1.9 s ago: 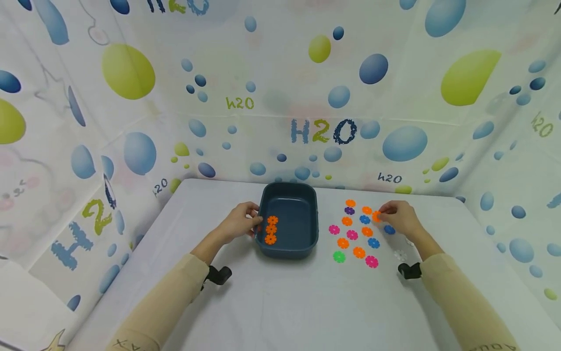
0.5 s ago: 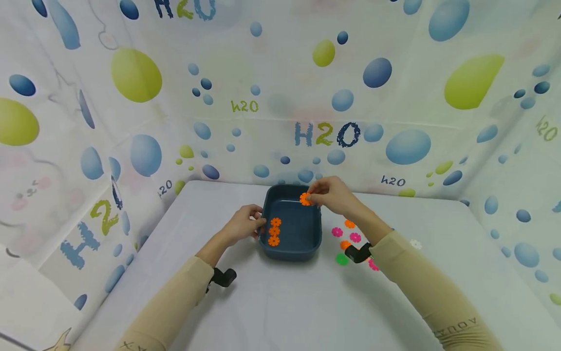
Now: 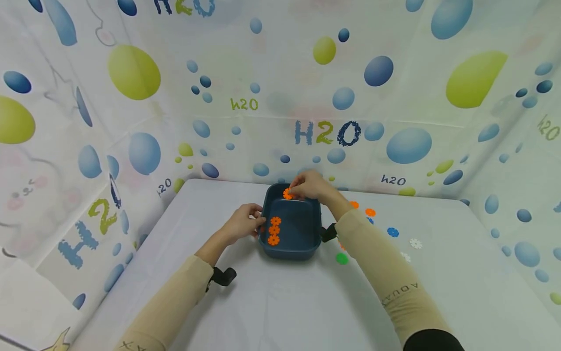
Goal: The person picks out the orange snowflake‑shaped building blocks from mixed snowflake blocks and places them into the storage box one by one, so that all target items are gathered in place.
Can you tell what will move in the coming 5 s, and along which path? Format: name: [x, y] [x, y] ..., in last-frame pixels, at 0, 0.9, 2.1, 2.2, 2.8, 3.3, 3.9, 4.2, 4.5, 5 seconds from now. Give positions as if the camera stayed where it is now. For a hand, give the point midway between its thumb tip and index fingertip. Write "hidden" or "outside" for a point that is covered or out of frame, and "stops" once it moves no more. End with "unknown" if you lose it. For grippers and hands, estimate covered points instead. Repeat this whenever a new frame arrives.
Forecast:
orange snowflake block: [288, 194] [279, 209] [276, 213] stops
right hand: [282, 192] [273, 206] [273, 210] [274, 209] [283, 202] [308, 215] [351, 218] [364, 215] [371, 212] [371, 212]

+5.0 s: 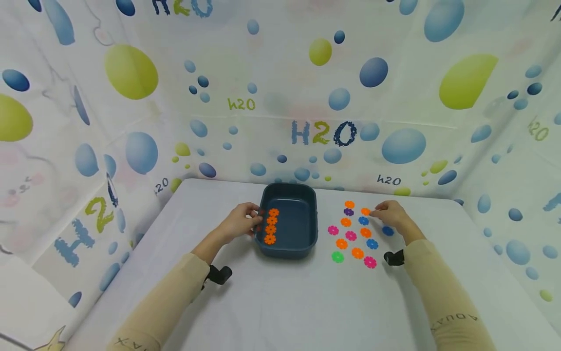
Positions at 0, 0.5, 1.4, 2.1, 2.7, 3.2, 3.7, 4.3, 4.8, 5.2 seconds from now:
orange snowflake block: [366, 212] [365, 211] [367, 212] [373, 207] [348, 201] [318, 198] [289, 187] [280, 195] [278, 202] [276, 202]
right hand: [367, 211] [362, 212] [364, 210] [369, 205] [344, 199] [314, 195] [285, 185] [274, 195] [272, 201] [272, 201]

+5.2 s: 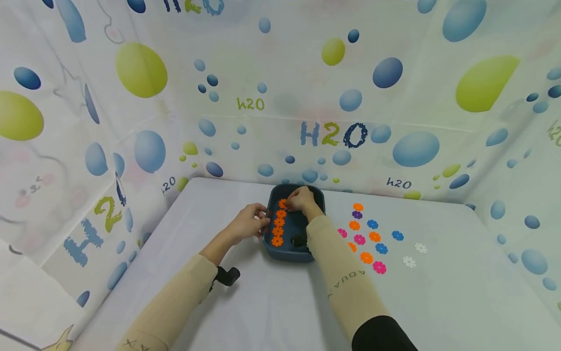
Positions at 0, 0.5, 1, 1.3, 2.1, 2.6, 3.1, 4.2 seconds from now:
right hand: [279, 202] [279, 203] [282, 196] [286, 193] [347, 206] [370, 225] [370, 235] [370, 231]

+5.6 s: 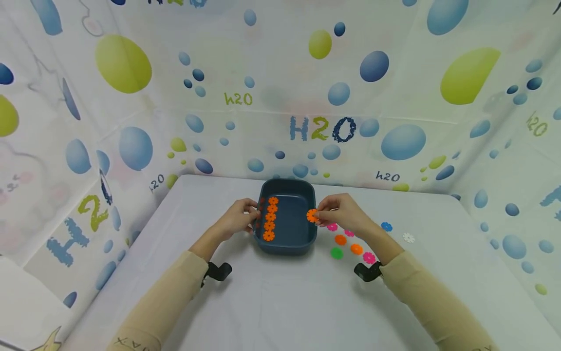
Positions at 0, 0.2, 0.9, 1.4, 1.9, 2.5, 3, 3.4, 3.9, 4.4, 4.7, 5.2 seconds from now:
orange snowflake block: [313, 215] [304, 217] [281, 226] [280, 230] stops
right hand: [309, 214] [299, 216] [276, 224] [275, 229] [276, 230] [276, 232] [277, 230] [285, 224] [320, 221] [350, 232] [356, 239] [352, 247]

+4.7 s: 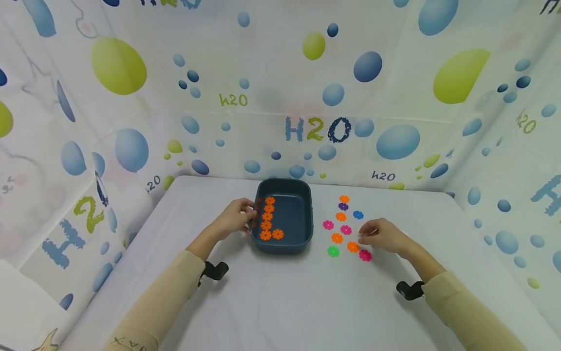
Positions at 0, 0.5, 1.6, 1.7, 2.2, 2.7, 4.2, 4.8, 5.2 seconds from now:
orange snowflake block: [353, 247] [353, 247] [350, 243] [349, 241] [332, 225] [306, 218] [278, 221] stops
right hand: [351, 237] [348, 245] [346, 241] [344, 240] [328, 226] [302, 217] [273, 220] stops

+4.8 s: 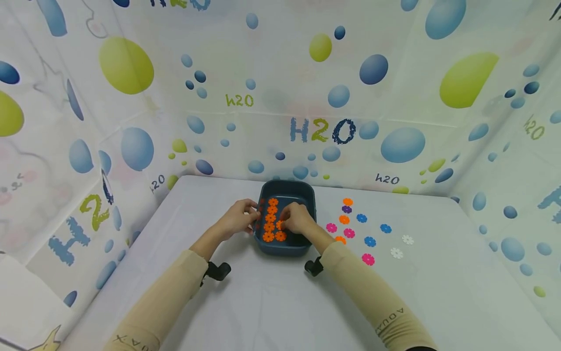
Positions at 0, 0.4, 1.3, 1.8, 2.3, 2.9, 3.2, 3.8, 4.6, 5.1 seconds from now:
orange snowflake block: [347, 202] [347, 202] [347, 202] [347, 202] [347, 202] [347, 202] [347, 200] [349, 200] [357, 194] [358, 187]
right hand: [274, 223] [274, 224] [285, 219] [306, 220] [340, 211] [346, 199] [343, 200] [345, 200] [353, 191] [355, 186]

